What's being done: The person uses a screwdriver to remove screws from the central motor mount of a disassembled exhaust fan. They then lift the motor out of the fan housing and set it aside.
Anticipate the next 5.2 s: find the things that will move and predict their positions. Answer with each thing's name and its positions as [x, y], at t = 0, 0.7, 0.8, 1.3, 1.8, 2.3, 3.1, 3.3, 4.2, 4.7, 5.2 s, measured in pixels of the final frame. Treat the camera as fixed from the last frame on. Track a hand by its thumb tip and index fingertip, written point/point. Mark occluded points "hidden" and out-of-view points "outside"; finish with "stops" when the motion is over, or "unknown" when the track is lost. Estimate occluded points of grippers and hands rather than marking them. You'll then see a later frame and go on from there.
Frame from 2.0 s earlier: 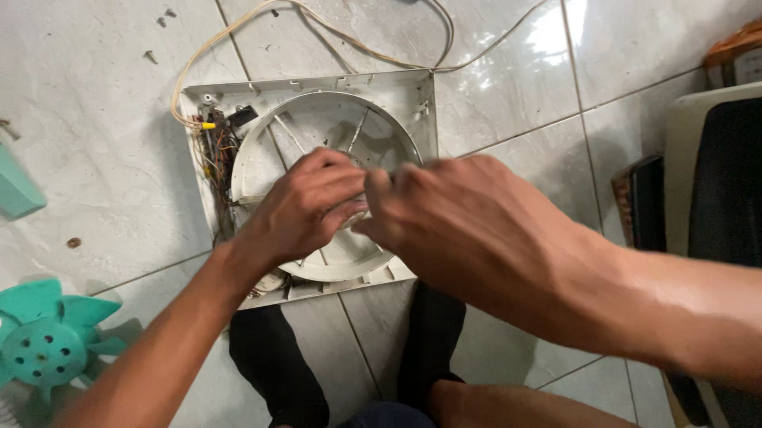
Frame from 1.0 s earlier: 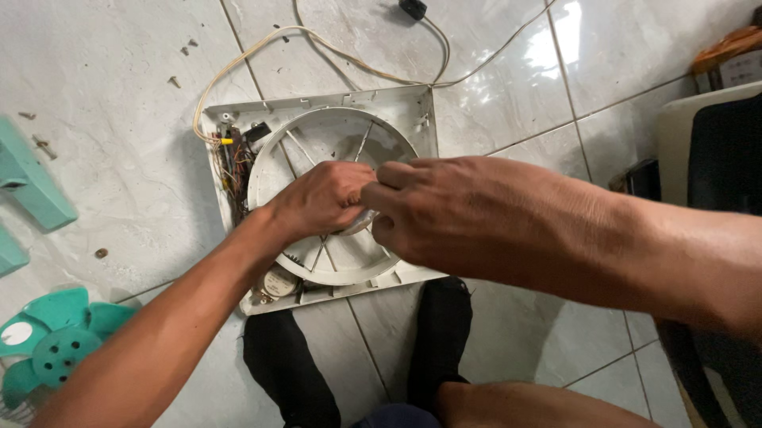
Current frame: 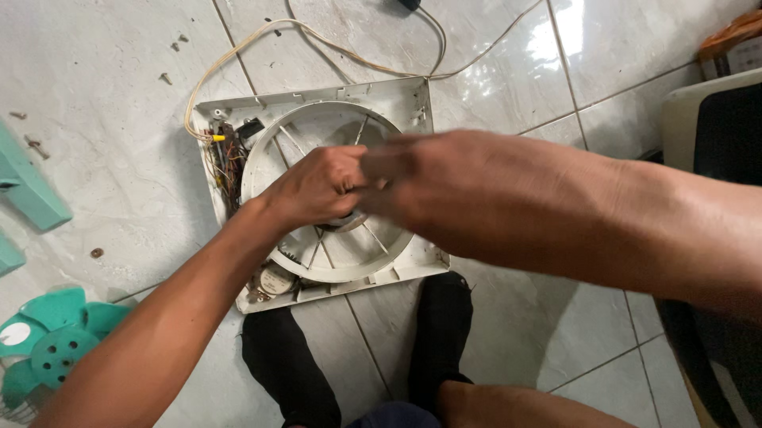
left hand: [365, 187]/[346, 201] [377, 190]/[385, 191] [373, 192]/[359, 198] [378, 188]/[373, 189] [367, 192]/[363, 193] [369, 187]/[366, 188] [377, 198]/[369, 192] [381, 197]/[368, 186] [384, 203]/[393, 179] [385, 203]/[375, 185] [345, 146]/[338, 140]
right hand: [435, 202]/[395, 195] [435, 200]/[408, 195] [416, 222]/[416, 216] [414, 212]/[421, 214] [409, 213]/[391, 211] [414, 196]/[385, 199] [405, 186]/[362, 174] [379, 213]/[364, 191] [418, 209]/[373, 195] [426, 213]/[379, 196] [425, 136]/[393, 111]

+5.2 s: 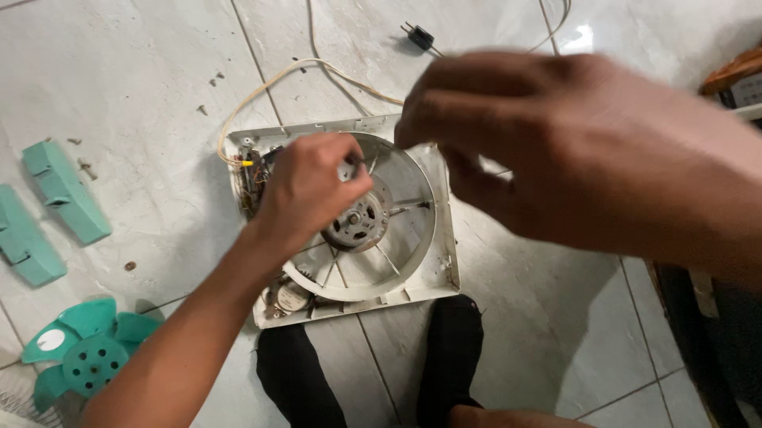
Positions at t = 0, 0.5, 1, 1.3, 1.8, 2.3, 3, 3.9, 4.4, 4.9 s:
yellow and black screwdriver: hidden outside outside outside outside [485, 225] [454, 237] [448, 234] [442, 239] [439, 241]
small metal screw: hidden [211, 67] [202, 101] [205, 104] [210, 110] stops
left hand: [362, 168]/[355, 163] [203, 80]/[203, 72] [212, 88]/[211, 86] [220, 94]/[216, 91] [205, 114]/[205, 104] [348, 245]/[337, 226] [380, 276]/[385, 238] [382, 275]/[387, 231] [384, 276]/[389, 231] [389, 274]/[389, 225]
right hand: [439, 165]/[410, 144] outside outside outside [415, 27]/outside [500, 241]/[499, 208] [458, 257]/[465, 228] [454, 259]/[461, 225] [449, 264]/[451, 230] [445, 267]/[445, 231]

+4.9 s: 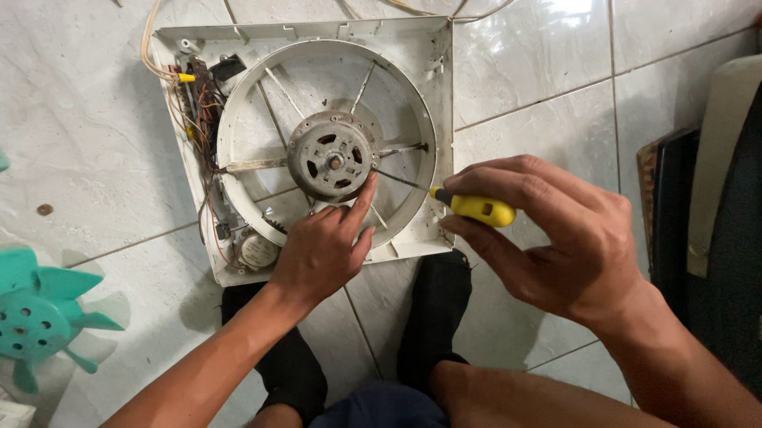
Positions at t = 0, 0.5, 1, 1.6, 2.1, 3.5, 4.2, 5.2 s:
yellow and black screwdriver: [442, 195] [441, 191] [440, 193] [428, 195] hidden hidden hidden [390, 248]
left hand: [369, 231]/[372, 173] [371, 231]/[371, 172] [376, 235]/[373, 174] [386, 225]/[390, 196] [386, 180]/[396, 191] [375, 182]/[375, 185] [374, 181]/[388, 181] [382, 189]/[379, 193]
right hand: [445, 229]/[452, 182] [442, 224]/[452, 177] [436, 223]/[447, 181] [407, 216]/[421, 183] [426, 198]/[456, 222] [389, 152]/[408, 205] [396, 190]/[430, 199] [359, 258]/[409, 258]

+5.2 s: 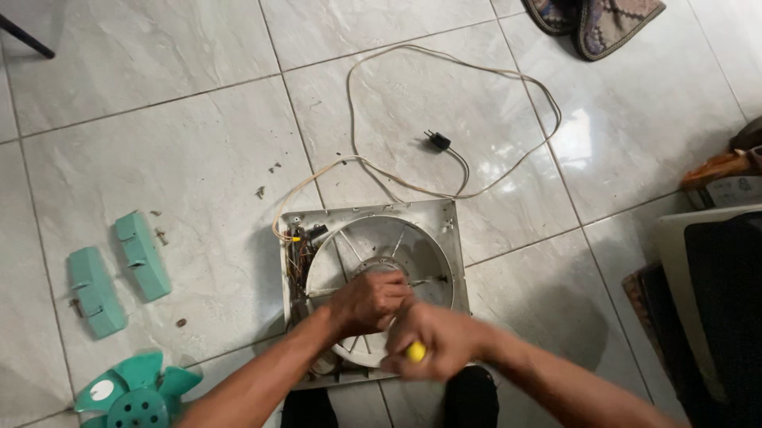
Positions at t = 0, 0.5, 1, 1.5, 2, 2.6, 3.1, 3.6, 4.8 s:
yellow and black screwdriver: [414, 350] [424, 325] [433, 302] hidden hidden hidden hidden [443, 285] hidden
left hand: [407, 306]/[405, 309] [410, 308]/[397, 306] [407, 304]/[415, 306] [403, 302]/[403, 305] [404, 300]/[399, 305] [400, 298]/[407, 300] [402, 294]/[392, 299] [408, 293]/[408, 293] [409, 300]/[413, 299]
right hand: [393, 357]/[428, 358] [395, 308]/[429, 336] [409, 313]/[436, 300] [408, 323]/[416, 315] [404, 359]/[448, 353] [437, 313]/[441, 317] [405, 294]/[424, 315] [412, 278]/[416, 297] [423, 303]/[448, 301]

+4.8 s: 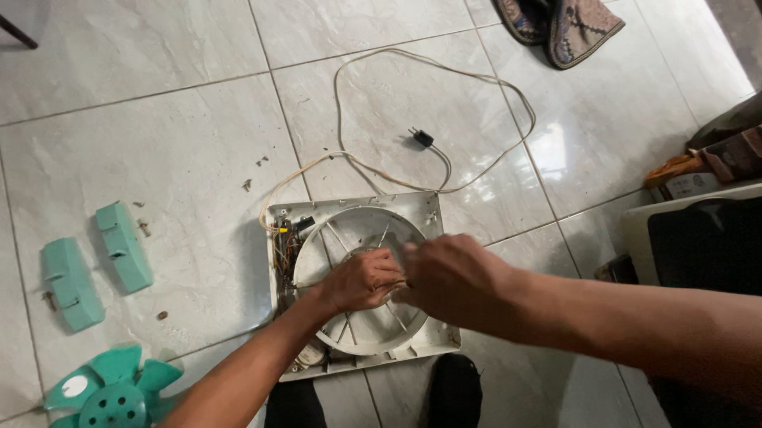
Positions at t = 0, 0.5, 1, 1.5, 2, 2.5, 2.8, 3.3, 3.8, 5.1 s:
left hand: [396, 288]/[401, 288] [399, 284]/[398, 286] [398, 282]/[385, 285] [403, 282]/[396, 279] [408, 279]/[404, 284] [398, 278]/[391, 284] [406, 279]/[401, 286] [410, 281]/[402, 286] [401, 279]/[404, 285] [403, 286]/[391, 283]
right hand: [411, 288]/[436, 285] [435, 292]/[432, 279] [417, 296]/[428, 291] [437, 281]/[447, 281] [425, 295]/[430, 283] [413, 300]/[408, 282] [429, 297]/[436, 291] [429, 292]/[439, 295] [438, 287]/[439, 285] [427, 275]/[418, 266]

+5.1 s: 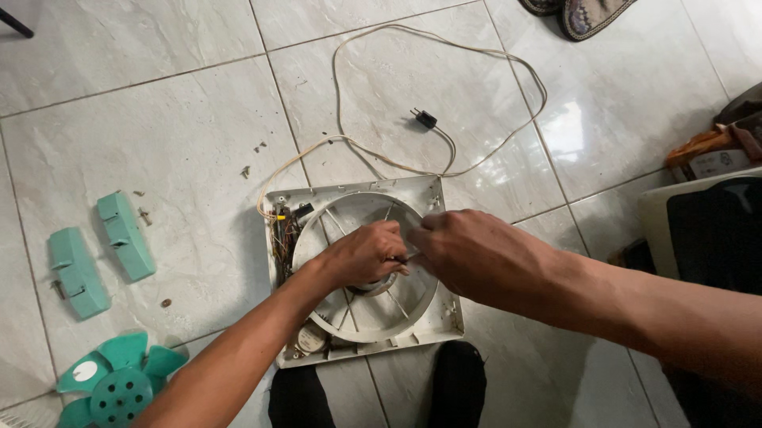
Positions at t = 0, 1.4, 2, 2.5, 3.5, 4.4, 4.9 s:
yellow and black screwdriver: [412, 254] [352, 120] [266, 36] [283, 57] [541, 150] [513, 258] [505, 260]
small metal screw: hidden [313, 174] [254, 118] [267, 126] [241, 153] stops
left hand: [407, 272]/[395, 269] [317, 179]/[311, 177] [254, 120]/[248, 106] [268, 127]/[263, 111] [334, 272]/[333, 251] [335, 253]/[335, 243] [348, 265]/[346, 252]
right hand: [429, 259]/[420, 250] [358, 124]/[353, 118] [267, 33]/[268, 26] [290, 58]/[285, 53] [534, 155]/[536, 144] [517, 263]/[522, 248] [511, 265]/[515, 250]

